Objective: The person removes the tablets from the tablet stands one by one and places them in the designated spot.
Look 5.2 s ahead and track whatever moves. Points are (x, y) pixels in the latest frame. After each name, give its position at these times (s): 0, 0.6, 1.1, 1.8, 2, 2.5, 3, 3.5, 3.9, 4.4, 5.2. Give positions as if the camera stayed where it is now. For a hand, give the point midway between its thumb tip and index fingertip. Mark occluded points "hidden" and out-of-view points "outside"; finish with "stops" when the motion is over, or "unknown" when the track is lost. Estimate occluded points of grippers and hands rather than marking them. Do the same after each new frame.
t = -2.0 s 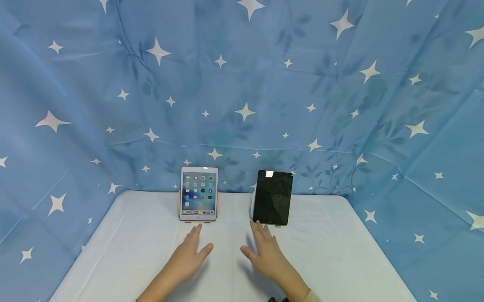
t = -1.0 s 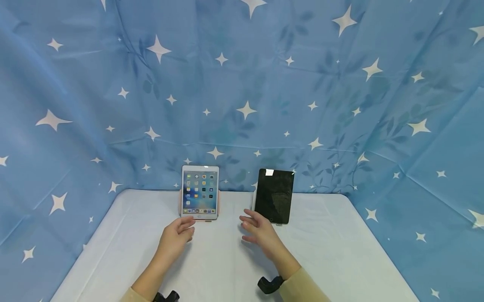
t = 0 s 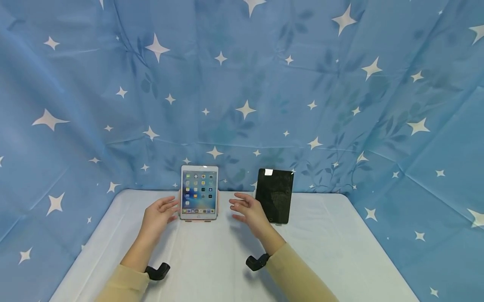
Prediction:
white tablet: (199, 192) (199, 192) (199, 192) (199, 192) (199, 192) (199, 192) (199, 193) (199, 193) (199, 192) (198, 197) (198, 208)
left hand: (177, 202) (172, 192) (173, 184) (178, 175) (179, 174) (182, 172) (184, 173) (184, 173) (184, 171) (184, 175) (185, 184)
right hand: (237, 199) (234, 191) (232, 183) (227, 174) (226, 174) (224, 174) (221, 176) (220, 176) (221, 174) (221, 178) (222, 187)

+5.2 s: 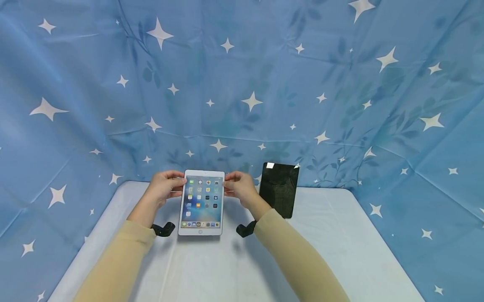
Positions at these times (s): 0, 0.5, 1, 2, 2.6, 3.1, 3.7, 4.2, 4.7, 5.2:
white tablet: (202, 202) (202, 211) (201, 221) (198, 240) (197, 245) (196, 249) stops
left hand: (188, 178) (188, 186) (188, 196) (186, 216) (185, 221) (184, 225) (179, 223) (177, 224) (177, 223) (184, 214)
right hand: (226, 182) (226, 189) (225, 199) (223, 217) (222, 221) (221, 225) (224, 226) (225, 226) (227, 227) (236, 223)

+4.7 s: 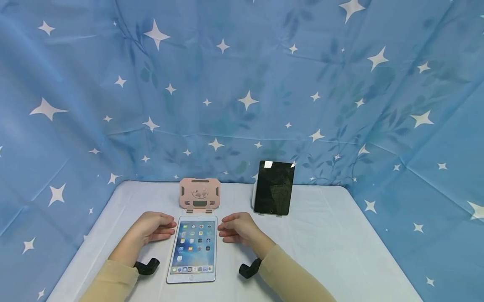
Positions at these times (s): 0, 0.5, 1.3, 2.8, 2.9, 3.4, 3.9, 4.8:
left hand: (175, 221) (182, 212) (206, 204) (235, 187) (237, 185) (243, 178) (248, 176) (259, 172)
right hand: (225, 224) (233, 220) (257, 214) (300, 195) (302, 193) (304, 186) (302, 182) (298, 174)

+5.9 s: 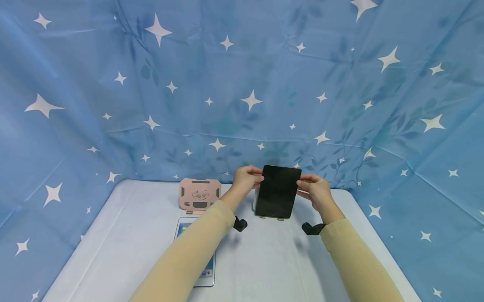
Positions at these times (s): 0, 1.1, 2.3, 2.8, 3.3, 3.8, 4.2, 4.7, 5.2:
black tablet: (278, 192) (277, 192) (274, 205) (274, 212) (272, 219) (272, 227) (271, 233) (269, 239) (270, 246)
left hand: (268, 174) (267, 173) (262, 183) (261, 190) (259, 197) (258, 205) (257, 211) (255, 218) (256, 223)
right hand: (302, 179) (302, 178) (296, 188) (295, 194) (294, 201) (293, 208) (292, 215) (290, 221) (290, 226)

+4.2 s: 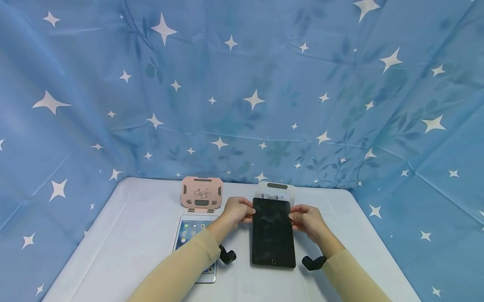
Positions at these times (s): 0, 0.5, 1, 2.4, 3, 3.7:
black tablet: (272, 232) (270, 238) (271, 244) (271, 248) stops
left hand: (258, 210) (257, 217) (257, 221) (254, 225) stops
right hand: (293, 213) (291, 220) (291, 225) (293, 230) stops

